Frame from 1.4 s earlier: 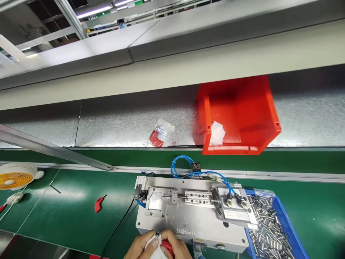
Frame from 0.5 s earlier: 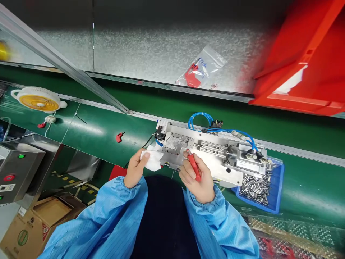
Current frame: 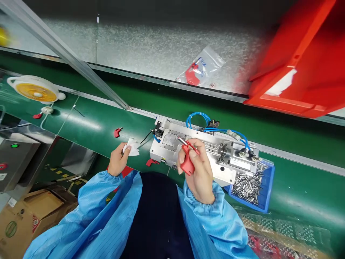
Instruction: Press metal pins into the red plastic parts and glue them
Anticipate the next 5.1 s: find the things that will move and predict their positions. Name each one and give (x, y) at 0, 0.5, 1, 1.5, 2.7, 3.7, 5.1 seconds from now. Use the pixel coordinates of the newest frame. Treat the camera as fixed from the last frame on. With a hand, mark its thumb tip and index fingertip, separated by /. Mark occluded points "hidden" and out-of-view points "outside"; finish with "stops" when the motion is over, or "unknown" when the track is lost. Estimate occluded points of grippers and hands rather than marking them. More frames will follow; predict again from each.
red plastic part with metal pin: (188, 159) (165, 153) (126, 138) (96, 130) (99, 132) stops
white wiping cloth: (132, 147) (129, 158) (120, 145) (93, 134) (106, 141) (152, 146) hidden
black utility knife: hidden hidden hidden hidden (232, 92) (177, 149) (197, 154)
left hand: (133, 145)/(131, 148) (134, 152)/(133, 152) (129, 140)/(129, 141) (103, 134)/(96, 136) (111, 140)/(112, 141) (156, 146)/(155, 143) (181, 141)/(184, 136)
right hand: (191, 146)/(188, 143) (160, 153)/(161, 147) (142, 155)/(142, 150) (187, 118)/(184, 119) (263, 50)/(244, 71) (175, 155)/(171, 164) (194, 157)/(198, 148)

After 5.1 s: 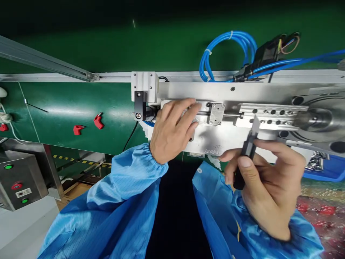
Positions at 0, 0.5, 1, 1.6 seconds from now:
black utility knife: (246, 155) (278, 147) (261, 147) (258, 133)
left hand: (195, 122)/(201, 107) (192, 125)/(199, 114) (189, 122)/(189, 124) (194, 125)/(197, 125)
right hand: (235, 158)/(253, 142) (318, 160)/(272, 148) (224, 128)/(228, 117) (217, 119)/(217, 111)

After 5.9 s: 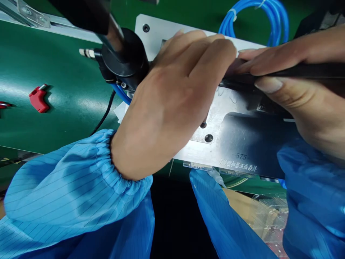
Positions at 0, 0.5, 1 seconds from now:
left hand: (220, 76)/(222, 91) (221, 66)/(226, 87) (209, 78)/(230, 71)
right hand: (257, 74)/(232, 75) (285, 85)/(265, 97) (259, 68)/(244, 70)

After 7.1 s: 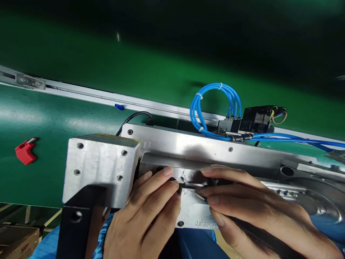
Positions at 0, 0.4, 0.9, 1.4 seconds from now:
black utility knife: (256, 231) outside (287, 247) (266, 241)
left hand: (166, 198)/(179, 198) (174, 213)/(184, 228) (148, 229)/(168, 234) (173, 211)/(182, 207)
right hand: (216, 203)/(203, 203) (217, 237)/outside (225, 202)/(225, 209) (216, 203)/(199, 197)

